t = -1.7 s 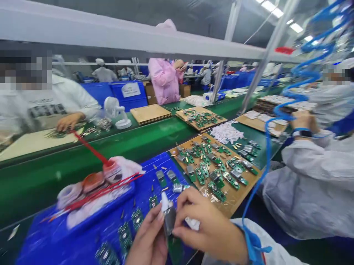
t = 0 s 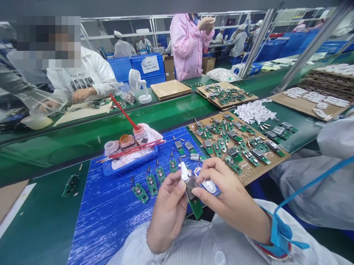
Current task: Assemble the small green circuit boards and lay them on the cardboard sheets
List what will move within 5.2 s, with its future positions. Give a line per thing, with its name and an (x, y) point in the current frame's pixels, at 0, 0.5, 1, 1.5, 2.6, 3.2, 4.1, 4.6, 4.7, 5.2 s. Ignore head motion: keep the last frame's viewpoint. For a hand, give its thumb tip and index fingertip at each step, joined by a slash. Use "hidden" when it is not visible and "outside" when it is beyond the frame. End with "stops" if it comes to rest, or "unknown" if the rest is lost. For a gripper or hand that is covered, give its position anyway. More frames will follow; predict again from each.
green circuit board with display and white tip: (192, 191) (192, 190) (186, 185) (172, 181) (196, 188) (187, 174) (189, 170) (185, 170) stops
white plastic casing shell: (207, 183) (207, 183) (207, 183) (207, 183) (207, 183) (207, 183) (203, 165) (191, 172) stops
small clear protective film: (192, 186) (193, 181) (195, 172) (232, 156) hidden hidden hidden hidden hidden hidden
left hand: (184, 180)/(181, 173) (185, 181)/(181, 174) (176, 177)/(173, 171) (163, 172)/(161, 167) (190, 175)/(191, 168) (181, 163)/(178, 161) (182, 168)/(175, 164) (183, 171)/(173, 168) stops
right hand: (196, 190)/(199, 184) (197, 177)/(199, 184) (198, 167)/(198, 180) (232, 154)/(231, 158) (221, 159)/(216, 155) (203, 170)/(201, 162) (202, 175)/(199, 150) (193, 183)/(187, 158) (191, 183)/(186, 159) (187, 183)/(182, 159)

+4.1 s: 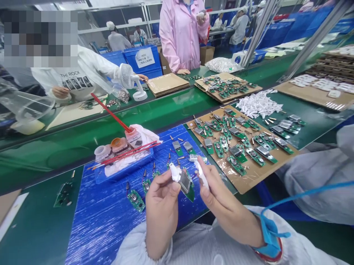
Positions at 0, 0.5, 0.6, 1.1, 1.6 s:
white plastic casing shell: (202, 175) (188, 184) (186, 184) (185, 183) (187, 188)
left hand: (177, 181)/(169, 175) (177, 184)/(166, 179) (178, 184)/(167, 179) (179, 185)/(168, 179) (174, 177)/(177, 171)
right hand: (201, 188)/(197, 156) (191, 196)/(184, 165) (189, 196)/(182, 166) (184, 197)/(177, 167) (188, 201)/(177, 169)

